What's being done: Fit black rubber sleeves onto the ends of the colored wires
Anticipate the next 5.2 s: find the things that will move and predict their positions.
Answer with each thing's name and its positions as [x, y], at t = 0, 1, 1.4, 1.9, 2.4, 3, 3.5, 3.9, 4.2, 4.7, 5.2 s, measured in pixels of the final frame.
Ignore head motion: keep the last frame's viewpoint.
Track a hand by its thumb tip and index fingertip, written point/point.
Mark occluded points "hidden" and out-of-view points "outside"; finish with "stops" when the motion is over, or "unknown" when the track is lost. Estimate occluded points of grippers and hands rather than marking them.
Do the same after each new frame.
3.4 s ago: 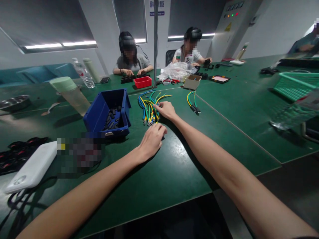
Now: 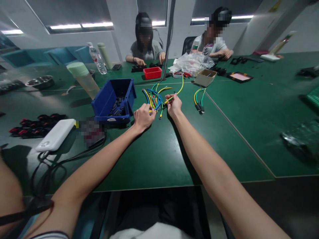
green-yellow wire: [180, 90] [168, 103] [179, 101] [175, 106] [179, 107] [186, 104] [190, 109] [195, 118] [188, 113] stops
left hand: [152, 110]/[152, 110] [151, 128]/[152, 126] [150, 126]/[151, 123] [151, 129]/[153, 128] [149, 127]/[150, 125] [151, 131]/[153, 131] [149, 127]/[151, 126] stops
right hand: [176, 93]/[171, 96] [165, 111]/[164, 115] [169, 109]/[171, 110] [163, 114]/[168, 114] [163, 115]/[168, 116] [165, 118]/[170, 117] [164, 119]/[169, 119] [163, 119]/[168, 120] stops

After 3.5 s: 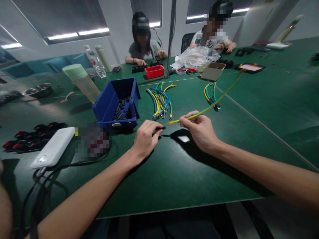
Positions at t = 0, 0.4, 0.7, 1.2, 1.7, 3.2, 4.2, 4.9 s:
green-yellow wire: [215, 104] [223, 114] [212, 109] [212, 109] [209, 109] [212, 111] [206, 111] [204, 111]
left hand: [162, 130]/[164, 129] [161, 129]/[162, 127] [160, 128]/[161, 126] [161, 128]/[161, 127] [161, 129]/[162, 128] [168, 134]/[166, 134] [172, 135]/[169, 128] [171, 135]/[172, 129]
right hand: [181, 119]/[186, 119] [180, 120]/[184, 120] [179, 120]/[184, 121] [179, 120]/[184, 121] [179, 121]/[184, 121] [176, 127]/[181, 127] stops

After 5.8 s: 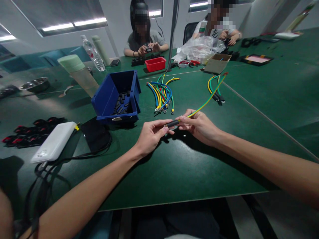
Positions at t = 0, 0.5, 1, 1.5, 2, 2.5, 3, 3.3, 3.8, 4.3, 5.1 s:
green-yellow wire: [206, 104] [209, 101] [207, 103] [202, 106] [200, 108] [197, 107] [208, 113] [196, 106] [192, 104] [218, 79] [215, 82]
black rubber sleeve: [172, 123] [172, 124] [172, 125] [172, 127] [176, 129] [177, 130] [174, 132] [173, 130] [178, 123] [199, 101] [215, 96]
left hand: [172, 128]/[174, 121] [172, 129]/[174, 122] [173, 130]/[175, 122] [171, 131]/[173, 128] [175, 131]/[174, 134] [178, 133]/[175, 136] [174, 132]/[171, 137] [173, 132]/[169, 137] [174, 130]/[168, 135] [180, 138]/[174, 142] [185, 146]/[182, 148]
right hand: [179, 119]/[184, 119] [180, 117]/[185, 119] [179, 119]/[182, 120] [178, 119]/[184, 120] [178, 120]/[182, 122] [175, 125]/[176, 124] [171, 137]/[173, 137] [174, 133]/[174, 124] [178, 123]/[178, 110] [200, 98]/[202, 94] [218, 93]/[218, 91]

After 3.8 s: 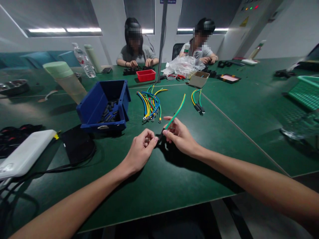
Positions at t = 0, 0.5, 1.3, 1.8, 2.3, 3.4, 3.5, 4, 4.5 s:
green-yellow wire: [176, 114] [198, 93] [196, 95] [194, 96] [194, 96] [194, 99] stops
black rubber sleeve: [163, 131] [183, 111] [197, 107] hidden hidden [197, 111] stops
left hand: [159, 139]/[153, 143] [164, 146]/[159, 151] [169, 154]/[167, 155] [204, 224]/[193, 220] outside outside outside [178, 232]/[174, 237] [149, 196]/[150, 193]
right hand: [163, 132]/[163, 120] [184, 109]/[186, 105] [199, 105]/[199, 103] [196, 108]/[198, 103] [194, 106]/[199, 101] [220, 109]/[218, 107] [220, 109]/[219, 107] [227, 108]/[219, 111] [228, 107]/[215, 109]

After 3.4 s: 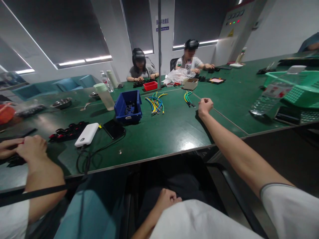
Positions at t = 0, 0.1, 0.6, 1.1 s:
left hand: [179, 198]/[174, 206] [175, 187]/[171, 196] [182, 180]/[179, 185] [161, 162]/[161, 162]

